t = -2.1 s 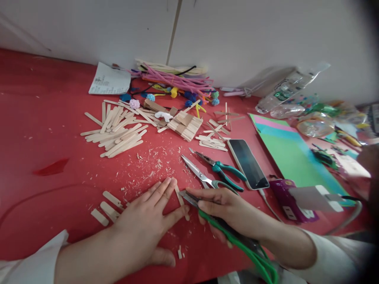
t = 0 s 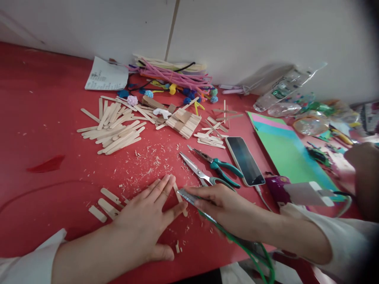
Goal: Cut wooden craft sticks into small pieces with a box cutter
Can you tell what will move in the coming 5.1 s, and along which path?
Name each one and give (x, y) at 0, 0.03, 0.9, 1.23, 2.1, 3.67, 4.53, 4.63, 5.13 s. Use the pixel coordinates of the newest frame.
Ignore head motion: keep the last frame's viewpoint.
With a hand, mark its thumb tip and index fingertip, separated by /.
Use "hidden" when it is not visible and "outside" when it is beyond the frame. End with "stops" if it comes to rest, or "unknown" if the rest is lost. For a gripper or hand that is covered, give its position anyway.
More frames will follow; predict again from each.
left hand: (168, 257)/(183, 205) (169, 257)/(183, 205) (171, 256)/(184, 206) (171, 257)/(184, 205) (169, 255)/(184, 204) (175, 255)/(184, 204) (175, 255)/(184, 205) (176, 255)/(183, 205) (173, 253)/(184, 205)
right hand: (192, 201)/(177, 204) (192, 201)/(177, 201) (206, 208)/(182, 200) (191, 200)/(177, 202) (203, 204)/(182, 202) (204, 211)/(183, 194) (199, 204)/(181, 199) unknown

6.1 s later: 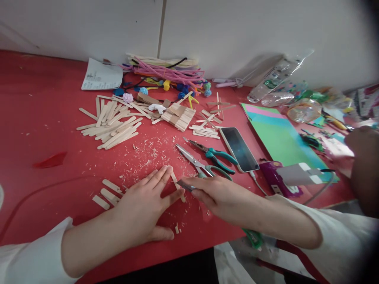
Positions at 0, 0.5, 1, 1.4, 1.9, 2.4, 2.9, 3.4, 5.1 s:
green box cutter: (218, 213) (223, 212) (218, 202) (208, 165) (191, 174) (187, 176) (187, 175) (192, 171) (235, 147)
wooden craft stick: (178, 185) (178, 187) (177, 185) (172, 179) (173, 180) (169, 177) (170, 177) (169, 174) (174, 173)
left hand: (169, 236)/(181, 192) (176, 236)/(182, 192) (170, 235)/(182, 191) (166, 211)/(172, 175) (162, 177)/(165, 177) (164, 175)/(166, 178) (166, 172)/(162, 180) (163, 168)/(162, 176) (165, 180)/(168, 183)
right hand: (197, 193)/(180, 185) (187, 187)/(179, 194) (193, 175)/(186, 169) (188, 144)/(185, 141) (175, 175)/(171, 146) (175, 179)/(169, 148) (176, 178)/(169, 148) (174, 171)/(170, 147) (218, 139)/(209, 120)

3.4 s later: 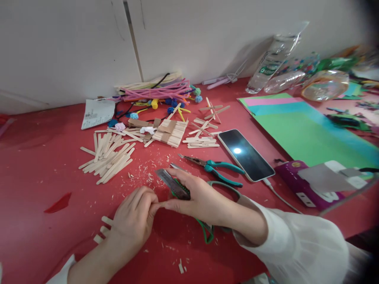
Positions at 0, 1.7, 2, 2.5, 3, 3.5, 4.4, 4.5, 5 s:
green box cutter: (185, 199) (220, 171) (234, 186) (227, 219) (224, 221) (224, 223) (224, 224) (221, 227) (222, 205)
wooden craft stick: (161, 205) (170, 201) stops
left hand: (155, 200)/(156, 207) (158, 213)/(164, 212) (157, 218)/(167, 209) (157, 226)/(170, 216) (155, 229)/(170, 215) (150, 227)/(170, 208) (149, 227)/(169, 212) (149, 227)/(169, 213) (153, 226)/(171, 211)
right hand: (165, 202)/(160, 173) (200, 164)/(188, 143) (178, 194)/(172, 188) (188, 207)/(182, 202) (188, 207)/(181, 202) (187, 207)/(180, 202) (182, 209)/(181, 209) (181, 211)/(180, 209) (183, 201)/(184, 200)

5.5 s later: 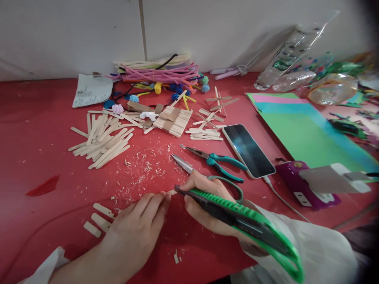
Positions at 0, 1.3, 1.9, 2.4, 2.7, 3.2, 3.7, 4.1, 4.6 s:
green box cutter: (240, 221) (227, 228) (222, 185) (213, 248) (222, 193) (231, 204) (231, 192) (229, 206) (226, 213)
wooden craft stick: (169, 194) (169, 194) (169, 194) (167, 195) (167, 195) (170, 195) (171, 197) (174, 201) (174, 202)
left hand: (149, 216)/(167, 200) (151, 220)/(166, 207) (153, 216)/(167, 210) (155, 219)/(168, 212) (153, 210)/(166, 207) (156, 204)/(162, 193) (166, 237)/(174, 196) (163, 244)/(176, 198) (164, 244)/(176, 197)
right hand: (186, 199)/(185, 197) (184, 205)/(184, 202) (182, 189)/(183, 188) (177, 216)/(182, 218) (181, 191)/(182, 191) (185, 199)/(183, 200) (183, 190)/(182, 187) (183, 194)/(175, 191) (179, 198)/(177, 196)

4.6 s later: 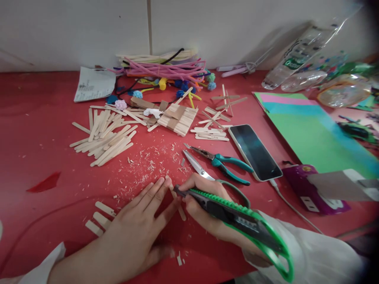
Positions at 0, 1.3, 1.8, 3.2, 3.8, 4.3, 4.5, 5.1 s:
green box cutter: (234, 218) (203, 196) (214, 202) (219, 224) (222, 227) (223, 227) (219, 226) (224, 230)
right hand: (184, 199)/(182, 197) (211, 186)/(193, 163) (199, 202)/(177, 177) (200, 210)/(178, 188) (198, 214)/(179, 199) (192, 212)/(173, 193) (201, 211)/(178, 190) (192, 210)/(176, 212)

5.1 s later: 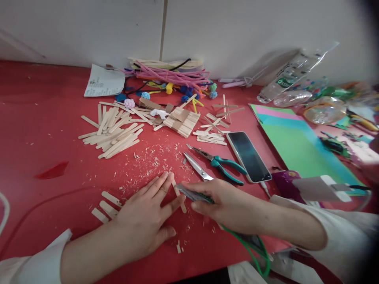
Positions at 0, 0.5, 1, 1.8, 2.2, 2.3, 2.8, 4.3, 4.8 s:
green box cutter: (223, 219) (215, 216) (218, 221) (224, 221) (225, 222) (225, 219) (220, 216) (219, 220) (223, 221)
right hand: (194, 202)/(179, 203) (196, 205)/(178, 187) (201, 204)/(181, 185) (190, 202)/(179, 203) (189, 202)/(175, 188) (189, 202)/(176, 188) (196, 202)/(181, 182) (195, 201)/(180, 197) (187, 200)/(177, 199)

